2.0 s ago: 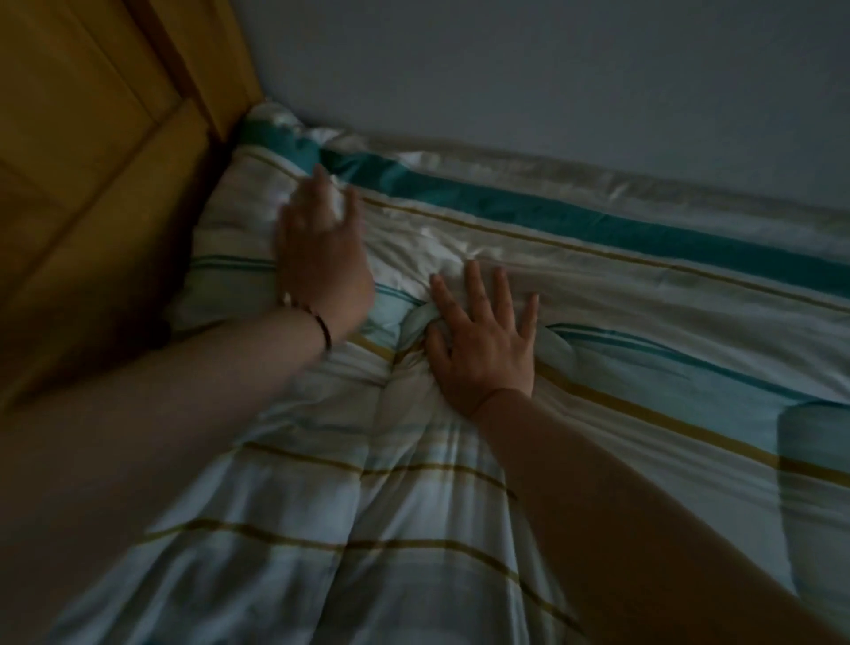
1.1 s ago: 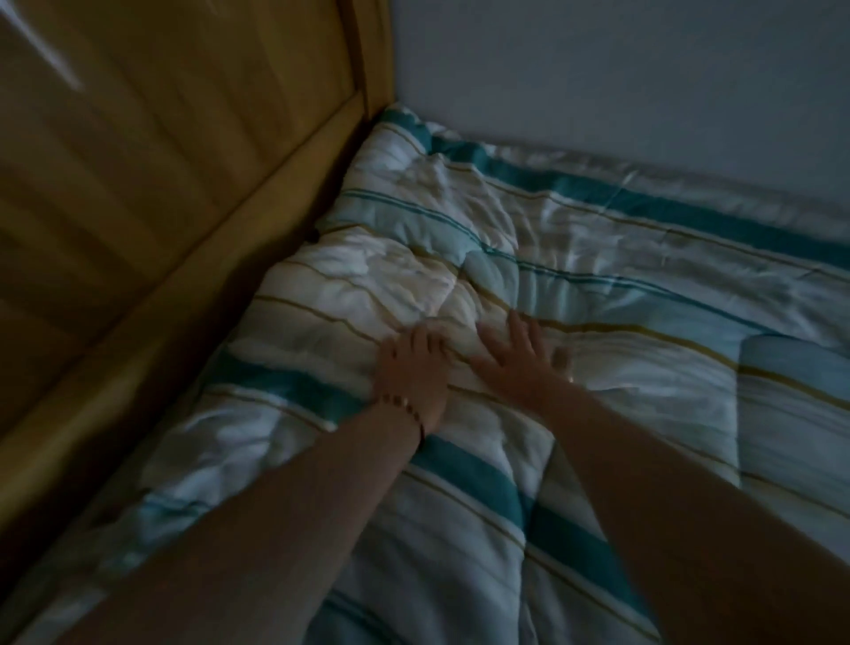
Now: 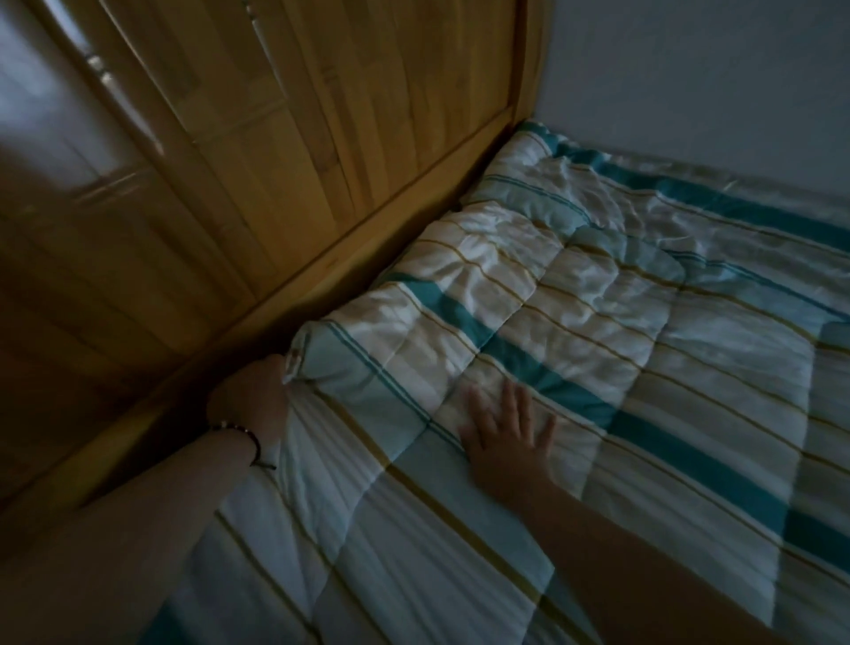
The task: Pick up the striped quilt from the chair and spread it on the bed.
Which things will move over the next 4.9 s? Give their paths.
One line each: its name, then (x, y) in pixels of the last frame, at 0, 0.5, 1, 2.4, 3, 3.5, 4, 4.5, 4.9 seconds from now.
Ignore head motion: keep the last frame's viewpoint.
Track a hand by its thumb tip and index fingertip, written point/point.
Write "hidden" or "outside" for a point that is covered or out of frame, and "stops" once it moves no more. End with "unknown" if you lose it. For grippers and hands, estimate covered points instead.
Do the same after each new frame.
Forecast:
striped quilt: (571, 439) (592, 427) (565, 437) (697, 433) outside outside outside outside (755, 405)
left hand: (279, 379)/(286, 376) (308, 385)/(306, 369) (325, 507)/(348, 471) (701, 340)/(696, 317) (741, 273)/(723, 253) (743, 270)/(719, 254) (743, 268)/(721, 256) (740, 274)/(725, 262) (749, 352)/(747, 353)
right hand: (464, 425)/(471, 386) (440, 412)/(441, 379) (442, 417)/(441, 382) (708, 333)/(717, 309) (741, 267)/(749, 250) (816, 307)/(827, 282) (800, 331)/(813, 316) (779, 353)/(792, 335) (777, 353)/(788, 333)

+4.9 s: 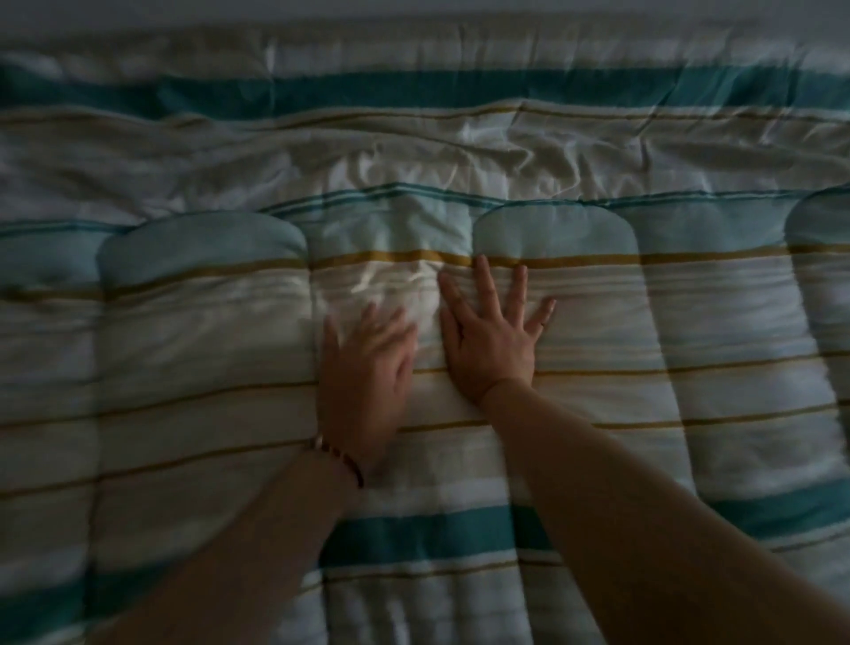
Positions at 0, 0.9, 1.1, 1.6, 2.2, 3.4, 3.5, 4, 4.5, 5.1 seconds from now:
striped quilt: (445, 412) (453, 491) (485, 516) outside outside outside outside outside outside outside
left hand: (408, 357)/(414, 340) (397, 437)/(391, 404) (395, 436)/(392, 406) outside outside outside outside outside outside outside
right hand: (444, 310)/(445, 269) (448, 325)/(445, 289) (456, 387)/(448, 348) outside outside outside outside outside outside outside

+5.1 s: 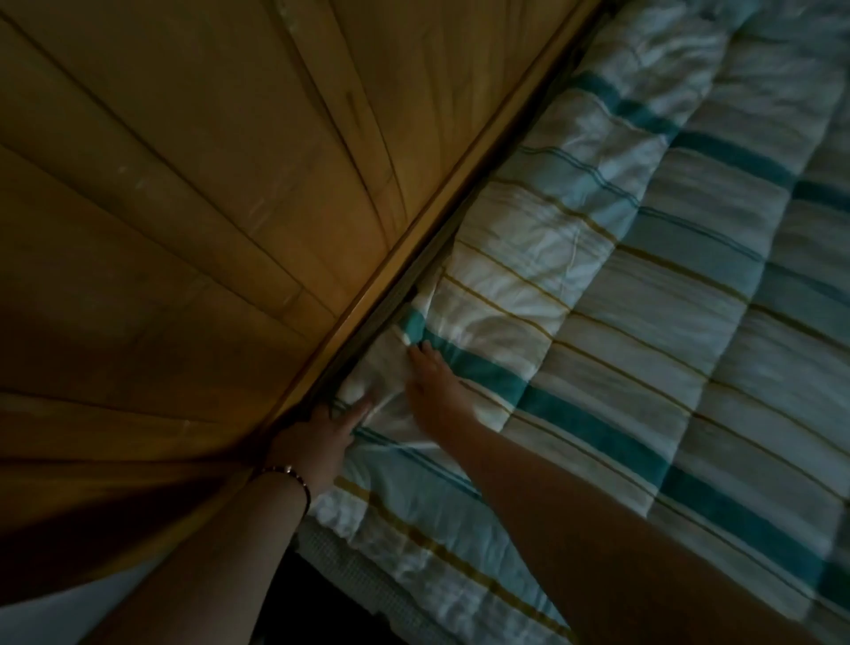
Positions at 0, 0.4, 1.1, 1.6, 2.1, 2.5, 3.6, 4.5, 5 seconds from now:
striped quilt: (651, 293) (680, 319) (708, 411) (819, 504) outside outside outside outside outside
left hand: (342, 434)/(370, 394) (356, 420)/(348, 414) (408, 540)/(411, 469) (545, 639)/(563, 577) (547, 639)/(568, 594) outside outside outside outside
right hand: (413, 383)/(410, 345) (452, 443)/(446, 408) (447, 582)/(455, 539) outside/(681, 625) outside outside outside outside outside

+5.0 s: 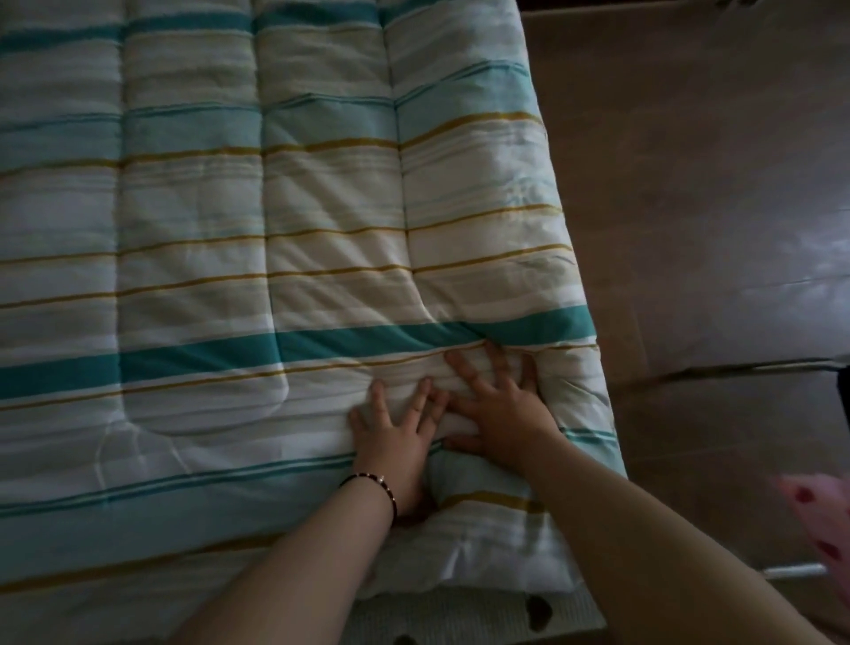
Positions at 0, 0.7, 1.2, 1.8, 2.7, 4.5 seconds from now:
striped quilt: (266, 239) (169, 227) (214, 286) (223, 359) (165, 403) (161, 403)
left hand: (438, 481)/(440, 389) (451, 518)/(433, 468) (432, 558)/(451, 485) (463, 598)/(454, 521) (439, 609)/(445, 565) (465, 644)/(465, 642)
right hand: (446, 437)/(431, 379) (470, 536)/(457, 476) (456, 522)/(440, 467) (477, 569)/(455, 520) (461, 562)/(442, 528) outside

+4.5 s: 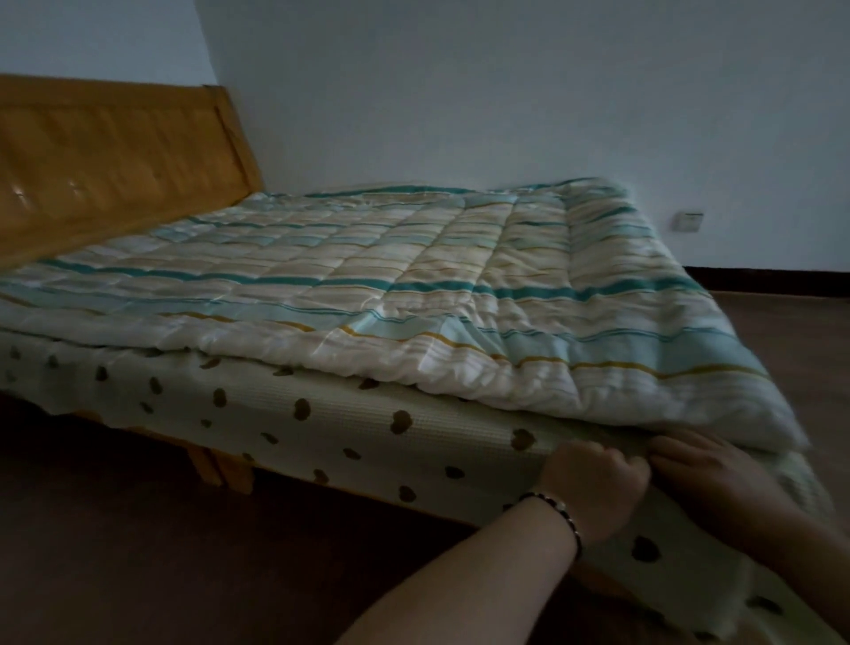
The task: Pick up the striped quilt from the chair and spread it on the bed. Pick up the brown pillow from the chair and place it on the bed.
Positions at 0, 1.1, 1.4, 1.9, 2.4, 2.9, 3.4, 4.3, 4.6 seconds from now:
striped quilt: (398, 266) (398, 266) (468, 281) (481, 275) (476, 187) (775, 251) stops
left hand: (580, 454)/(580, 454) (695, 512)/(694, 463) (672, 377)/(658, 345) (644, 391)/(637, 391) (701, 226)/(686, 237) outside unknown
right hand: (653, 486)/(642, 481) (694, 502)/(693, 458) (675, 373)/(666, 351) (635, 386)/(630, 363) (713, 261)/(683, 253) outside unknown

